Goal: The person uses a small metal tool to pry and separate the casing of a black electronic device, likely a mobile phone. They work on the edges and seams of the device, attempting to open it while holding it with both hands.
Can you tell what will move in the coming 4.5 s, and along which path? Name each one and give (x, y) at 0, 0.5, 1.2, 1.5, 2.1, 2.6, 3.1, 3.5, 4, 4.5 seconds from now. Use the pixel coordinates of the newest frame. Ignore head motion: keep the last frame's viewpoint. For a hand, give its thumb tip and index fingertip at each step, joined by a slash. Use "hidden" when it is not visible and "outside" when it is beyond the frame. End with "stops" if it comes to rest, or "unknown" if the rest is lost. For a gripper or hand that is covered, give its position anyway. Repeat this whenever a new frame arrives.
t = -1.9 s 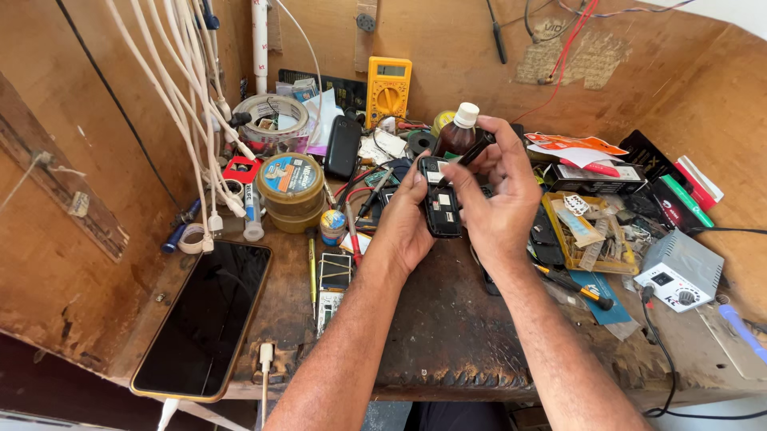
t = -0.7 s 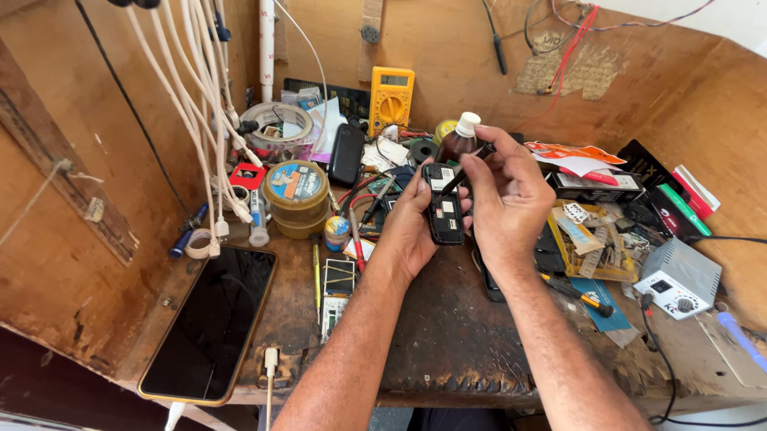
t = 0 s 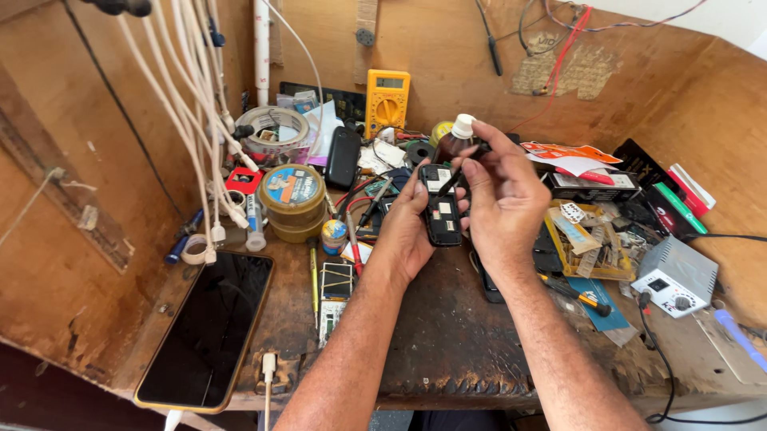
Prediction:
black precision screwdriver: (461, 171) (460, 169) (501, 170) (509, 179) (500, 185) (489, 180) stops
right hand: (465, 157)/(477, 118) (454, 174)/(474, 129) (493, 175)/(541, 130) (498, 184)/(549, 143) (488, 189)/(532, 152) (476, 184)/(510, 142) (469, 181)/(502, 143) (468, 177)/(508, 139) (468, 181)/(510, 141) (469, 184)/(510, 146)

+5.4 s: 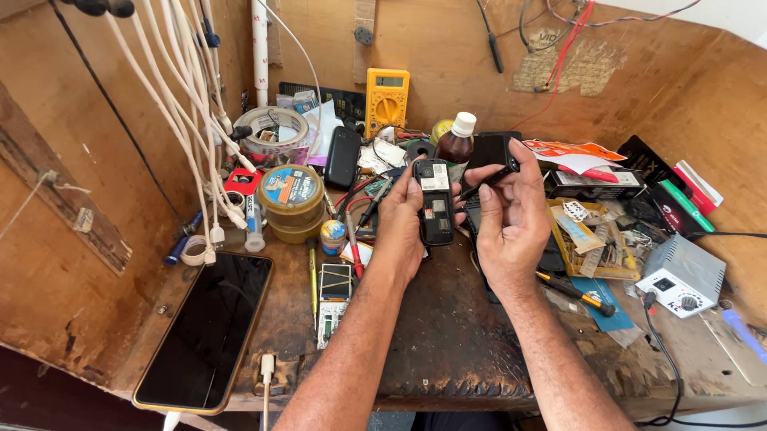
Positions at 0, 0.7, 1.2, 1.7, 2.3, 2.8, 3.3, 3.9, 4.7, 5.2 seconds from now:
black precision screwdriver: (489, 181) (499, 181) (496, 182) (494, 182) (498, 180) (492, 182) (486, 182) (484, 182) (521, 180) (528, 183)
left hand: (411, 179)/(424, 157) (410, 176)/(422, 152) (410, 176)/(422, 151) (408, 175)/(418, 150) (407, 173)/(418, 147) (410, 174)/(418, 148) (410, 176)/(420, 150) (405, 175)/(424, 162) (442, 192)/(438, 178) (446, 199)/(436, 178)
right hand: (483, 188)/(512, 146) (488, 183)/(529, 147) (485, 183)/(520, 147) (478, 183)/(522, 147) (480, 181)/(532, 148) (472, 185)/(518, 148) (472, 184)/(512, 147) (465, 188)/(509, 150) (506, 183)/(557, 151) (520, 180)/(573, 157)

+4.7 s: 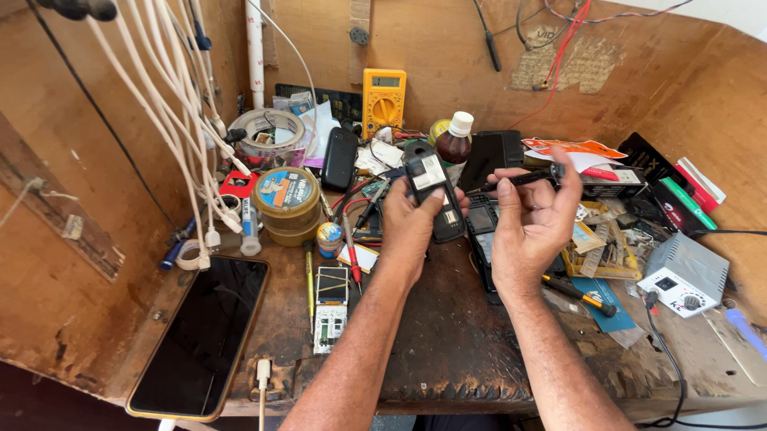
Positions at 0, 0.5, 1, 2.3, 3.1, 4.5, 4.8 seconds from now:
small black keypad phone: (434, 196) (437, 202) (433, 202) (434, 206) (435, 206) (435, 196) (452, 200)
black precision screwdriver: (520, 180) (527, 183) (510, 182) (492, 182) (491, 180) (494, 203) (504, 190)
left hand: (440, 192)/(436, 179) (444, 200)/(435, 178) (443, 204)/(429, 180) (443, 204)/(428, 183) (443, 204)/(427, 184) (438, 194)/(424, 182) (423, 168)/(440, 179)
right hand: (505, 183)/(556, 150) (519, 179)/(572, 156) (494, 184)/(550, 152) (477, 186)/(519, 148) (468, 186)/(516, 148) (459, 198)/(469, 192) (477, 198)/(478, 189)

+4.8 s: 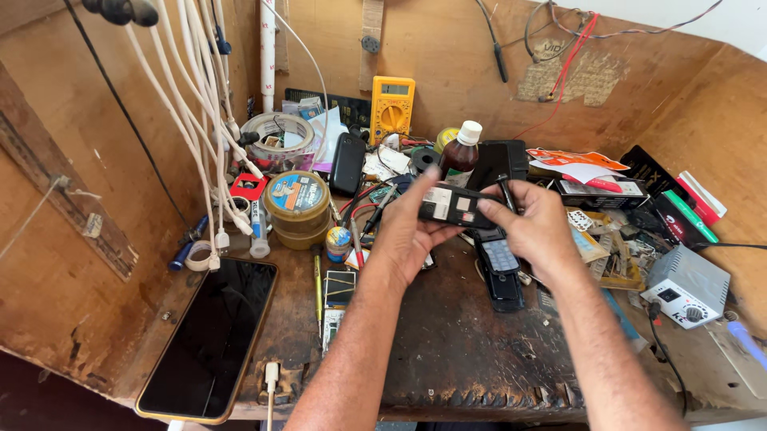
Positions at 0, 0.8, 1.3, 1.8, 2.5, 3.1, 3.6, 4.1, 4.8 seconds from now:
black precision screwdriver: (508, 199) (534, 162) (499, 188) (496, 188) (474, 179) (485, 177) stops
left hand: (429, 175)/(445, 187) (429, 184)/(456, 171) (423, 186)/(440, 162) (425, 187)/(443, 162) (431, 193)/(444, 167) (433, 195)/(448, 171) (439, 194)/(456, 172) (439, 195)/(456, 171) (432, 197)/(451, 175)
right hand: (482, 205)/(482, 197) (518, 166)/(522, 163) (496, 187)/(512, 170) (487, 188)/(507, 166) (458, 184)/(490, 152) (464, 182)/(501, 148) (470, 177)/(510, 142) stops

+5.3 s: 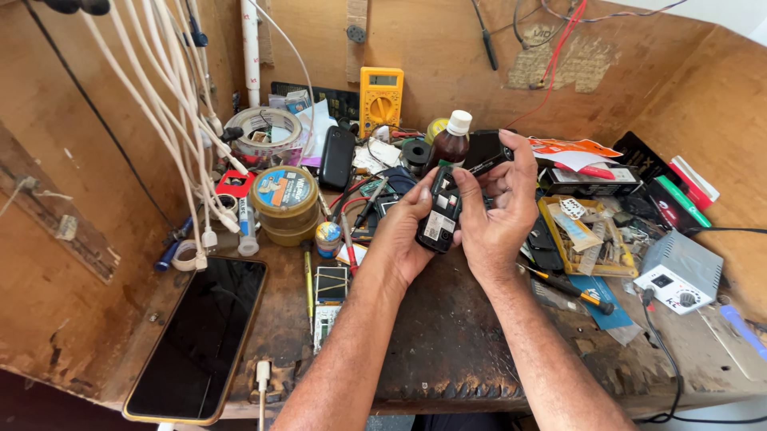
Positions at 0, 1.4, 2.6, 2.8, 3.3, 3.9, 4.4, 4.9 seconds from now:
black precision screwdriver: (484, 168) (483, 165) (488, 167) (492, 166) (495, 170) (511, 172) (544, 180) (535, 180)
left hand: (425, 191)/(442, 169) (426, 189)/(444, 166) (429, 189)/(444, 166) (431, 189)/(446, 167) (432, 191)/(445, 168) (446, 195)/(452, 172) (471, 225)/(444, 171) (469, 226)/(444, 173)
right hand: (459, 170)/(505, 132) (473, 178)/(514, 137) (490, 167)/(520, 127) (476, 169)/(518, 131) (489, 170)/(531, 129) (515, 172)/(567, 137) (549, 182)/(603, 157) (542, 180)/(593, 153)

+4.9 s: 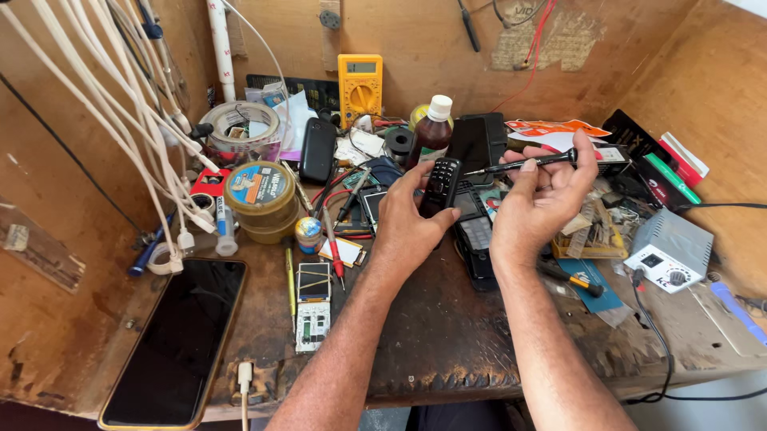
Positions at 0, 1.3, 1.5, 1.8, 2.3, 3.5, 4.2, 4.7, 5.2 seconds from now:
small black keypad phone: (439, 192) (422, 178) (421, 177) (420, 176) (423, 174) (412, 174) (405, 191) (427, 217) (432, 220)
black precision screwdriver: (523, 164) (485, 162) (473, 182) (470, 182) (468, 185) (499, 169) (513, 167) (503, 150) (477, 150)
left hand: (457, 214)/(430, 161) (429, 195)/(424, 157) (429, 193)/(421, 154) (429, 193)/(420, 153) (430, 195)/(424, 155) (419, 182)/(402, 166) (395, 159)/(402, 163) (443, 191)/(438, 165) (449, 195)/(445, 173)
right hand: (529, 164)/(579, 133) (472, 163)/(473, 150) (448, 179)/(446, 181) (445, 180)/(442, 183) (443, 179)/(439, 186) (498, 157)/(478, 159) (521, 158)/(527, 155) (496, 149)/(558, 114) (462, 152)/(513, 115)

